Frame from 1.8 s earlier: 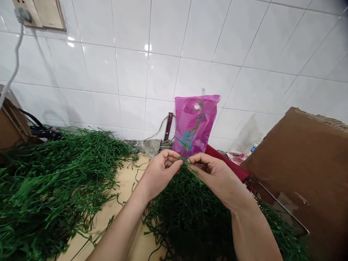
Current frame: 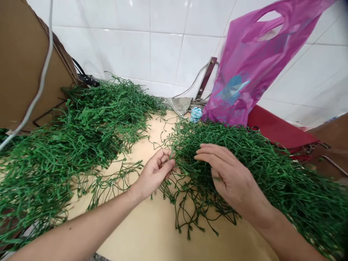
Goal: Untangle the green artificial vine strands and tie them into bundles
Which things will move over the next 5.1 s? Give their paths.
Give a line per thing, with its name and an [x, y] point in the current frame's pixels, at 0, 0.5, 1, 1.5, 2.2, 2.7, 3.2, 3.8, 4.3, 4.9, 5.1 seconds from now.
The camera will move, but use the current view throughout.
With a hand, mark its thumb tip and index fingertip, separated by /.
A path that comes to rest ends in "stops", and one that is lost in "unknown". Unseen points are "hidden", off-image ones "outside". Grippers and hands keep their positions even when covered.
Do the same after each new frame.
green artificial vine bundle: [172, 155] [186, 167] [185, 168] [191, 173] [181, 167] [186, 172] [187, 169] [186, 169] [182, 172] [184, 169] [183, 169]
left hand: [179, 159]/[173, 160] [187, 172]/[184, 174] [185, 171]/[180, 175] [187, 174]/[185, 181] [185, 169]/[178, 169] [185, 176]/[181, 178] [186, 172]/[184, 175] [186, 172]/[184, 174] [193, 174]/[184, 172] [190, 172]/[185, 178] [189, 169]/[182, 174]
right hand: [218, 165]/[196, 159] [189, 173]/[184, 167] [194, 169]/[185, 169] [195, 159]/[196, 168] [201, 168]/[188, 163] [189, 177]/[188, 181] [190, 169]/[189, 179] [198, 160]/[194, 165] [191, 171]/[188, 172] [190, 169]/[187, 176] [189, 168]/[186, 175]

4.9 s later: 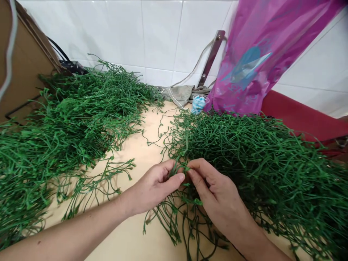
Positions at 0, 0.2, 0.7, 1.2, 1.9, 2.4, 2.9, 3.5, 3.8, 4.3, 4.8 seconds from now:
green artificial vine bundle: [183, 170] [181, 170] [180, 173] [153, 189] [152, 153] [158, 147] [160, 152] [163, 151] [169, 151] [164, 151] [164, 152]
left hand: [189, 174]/[183, 180] [188, 169]/[180, 175] [187, 168]/[180, 180] [174, 163]/[166, 174] [151, 136]/[160, 132] [159, 143]/[172, 138] [164, 145]/[168, 154] [164, 148]/[166, 157] [167, 151]/[167, 156] [166, 146]/[161, 155] [169, 152]/[161, 160]
right hand: [190, 169]/[185, 178] [188, 168]/[185, 177] [186, 171]/[183, 181] [199, 178]/[195, 190] [187, 234]/[180, 229] [171, 158]/[171, 154] [177, 144]/[181, 159] [175, 152]/[173, 142] [172, 152]/[170, 159] [169, 152]/[173, 154] [167, 151]/[174, 152]

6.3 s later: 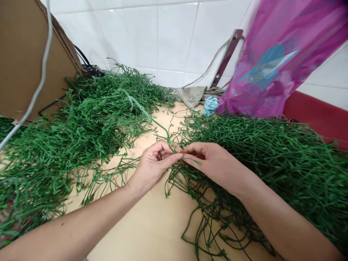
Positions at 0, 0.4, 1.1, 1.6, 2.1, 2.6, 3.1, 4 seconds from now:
green artificial vine bundle: [173, 149] [171, 154] [173, 153] [172, 151] [164, 180] [168, 152] [180, 147] [184, 155]
left hand: [186, 156]/[174, 156] [178, 146]/[170, 153] [180, 149]/[171, 155] [174, 140]/[172, 151] [179, 147]/[172, 161] [170, 139]/[169, 143] [183, 149]/[181, 145] [188, 157]/[181, 162]
right hand: [180, 156]/[180, 161] [182, 163]/[182, 163] [173, 161]/[176, 164] [186, 161]/[180, 170] [179, 176]/[170, 190] [198, 156]/[191, 149] [183, 152]/[178, 150] [188, 159]/[186, 162]

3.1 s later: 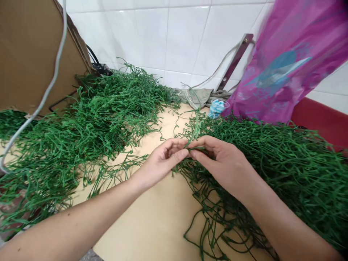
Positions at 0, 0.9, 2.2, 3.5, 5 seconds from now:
green artificial vine bundle: [187, 148] [191, 155] [188, 155] [182, 142] [185, 153]
left hand: [191, 150]/[188, 146] [195, 158]/[187, 162] [193, 160]/[187, 162] [189, 151]/[182, 148] [188, 161]/[183, 154]
right hand: [190, 153]/[185, 150] [195, 159]/[193, 162] [195, 155]/[195, 163] [210, 140]/[206, 149] [190, 157]/[188, 163]

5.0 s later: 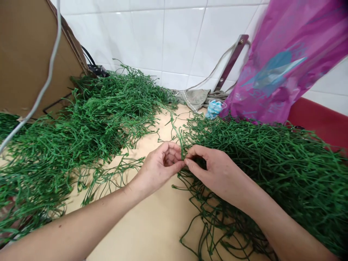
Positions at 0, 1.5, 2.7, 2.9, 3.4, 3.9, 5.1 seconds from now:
green artificial vine bundle: [182, 156] [181, 150] [167, 146] [171, 140] [182, 150] [179, 154] [181, 157]
left hand: [186, 163]/[181, 156] [187, 154]/[179, 157] [175, 141]/[168, 154] [178, 142]/[173, 153] [186, 152]/[183, 154] [190, 169]/[183, 155] [184, 165]/[181, 172]
right hand: [187, 159]/[186, 166] [186, 153]/[180, 155] [188, 165]/[193, 180] [203, 163]/[205, 174] [187, 158]/[187, 165] [186, 164]/[180, 161] [183, 159]/[192, 179]

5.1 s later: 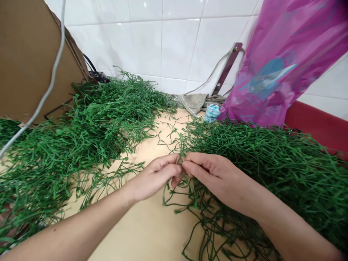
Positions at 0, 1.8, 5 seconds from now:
green artificial vine bundle: [180, 161] [171, 154] [158, 148]
left hand: [182, 169]/[180, 177] [181, 152]/[184, 160] [162, 142]/[165, 133]
right hand: [181, 163]/[190, 183] [200, 193]/[203, 202] unknown

